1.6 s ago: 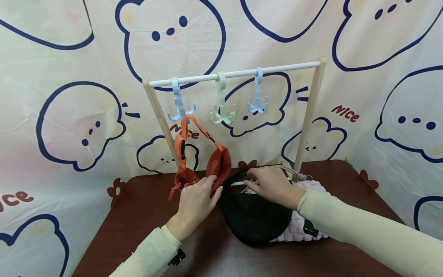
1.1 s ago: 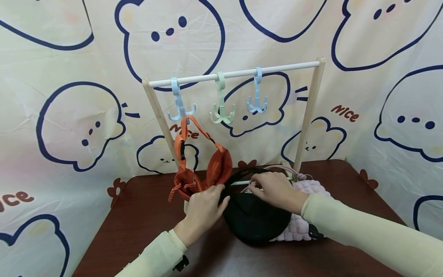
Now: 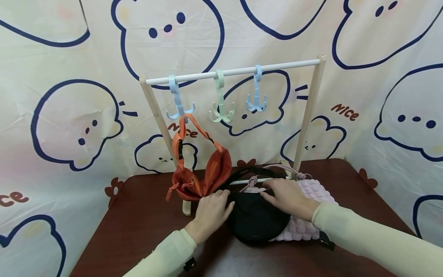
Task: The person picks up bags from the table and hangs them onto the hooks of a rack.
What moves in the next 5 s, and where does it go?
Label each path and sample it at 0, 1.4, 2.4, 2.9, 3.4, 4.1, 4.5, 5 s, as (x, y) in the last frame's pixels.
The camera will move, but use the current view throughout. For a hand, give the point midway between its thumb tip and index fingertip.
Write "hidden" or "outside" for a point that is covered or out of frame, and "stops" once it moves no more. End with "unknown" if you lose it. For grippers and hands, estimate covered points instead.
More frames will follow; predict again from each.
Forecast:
left hand: (228, 198) (228, 190) (230, 190) (229, 189) (231, 188) (229, 185) stops
right hand: (257, 190) (264, 186) (265, 184) (266, 181) (269, 179) stops

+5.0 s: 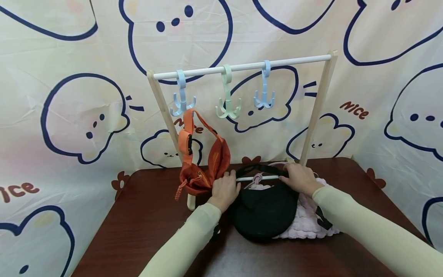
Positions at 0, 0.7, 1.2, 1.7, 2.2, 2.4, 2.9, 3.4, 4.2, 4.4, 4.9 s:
black shoulder bag: (265, 213) (265, 213) (264, 213) (264, 213) (264, 213) (264, 213) (263, 215) (262, 219) (264, 226) (264, 230) (264, 235)
left hand: (232, 181) (232, 180) (231, 181) (230, 182) (228, 186) (227, 185) (224, 187) (226, 187) (229, 190) stops
right hand: (277, 175) (277, 173) (277, 174) (279, 176) (279, 177) (279, 173) (281, 168) (280, 169) (283, 175) (282, 177) (281, 182)

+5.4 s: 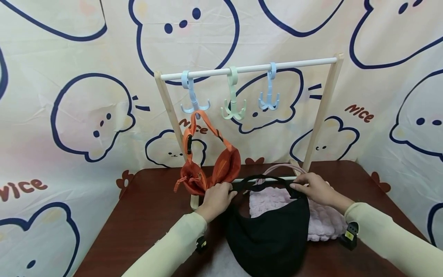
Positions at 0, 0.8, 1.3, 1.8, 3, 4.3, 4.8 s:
left hand: (230, 194) (226, 197) (223, 199) stops

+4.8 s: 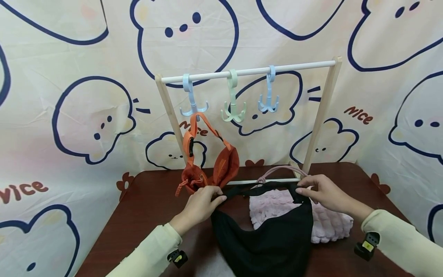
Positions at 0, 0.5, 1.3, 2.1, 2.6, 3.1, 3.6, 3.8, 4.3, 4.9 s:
black shoulder bag: (264, 246) (263, 246) (261, 245) (259, 244) (257, 242) (255, 237) (253, 231) (253, 230) (253, 224) (252, 210)
left hand: (221, 199) (220, 197) (218, 193) (216, 189) (214, 187) (212, 184) (210, 183) (210, 182) (211, 176) (209, 169)
right hand: (292, 190) (291, 189) (290, 187) (289, 186) (288, 183) (288, 180) (287, 175) (287, 174) (287, 169) (286, 159)

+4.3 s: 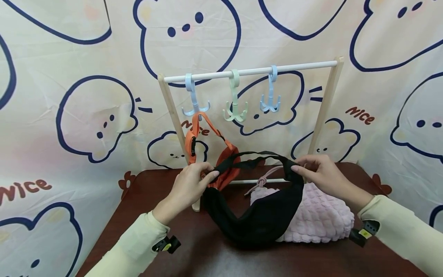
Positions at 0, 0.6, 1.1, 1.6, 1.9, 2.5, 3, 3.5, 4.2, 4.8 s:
black shoulder bag: (254, 223) (254, 209) (251, 204) (249, 201) (248, 199) (246, 195) (244, 193) (242, 188) stops
left hand: (213, 175) (211, 168) (210, 161) (209, 159) (208, 156) (207, 149) (205, 145) (205, 141) (207, 138) (212, 137)
right hand: (289, 168) (288, 159) (283, 151) (281, 147) (280, 145) (277, 138) (274, 132) (270, 127) (265, 124) (265, 129)

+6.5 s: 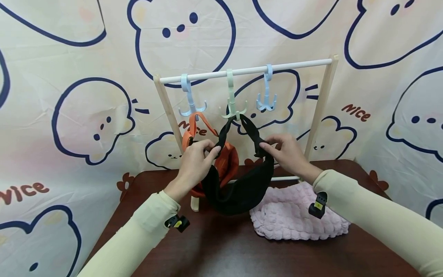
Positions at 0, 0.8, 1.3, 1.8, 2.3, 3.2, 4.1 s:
right hand: (256, 146) (252, 151) (250, 153) (246, 154) stops

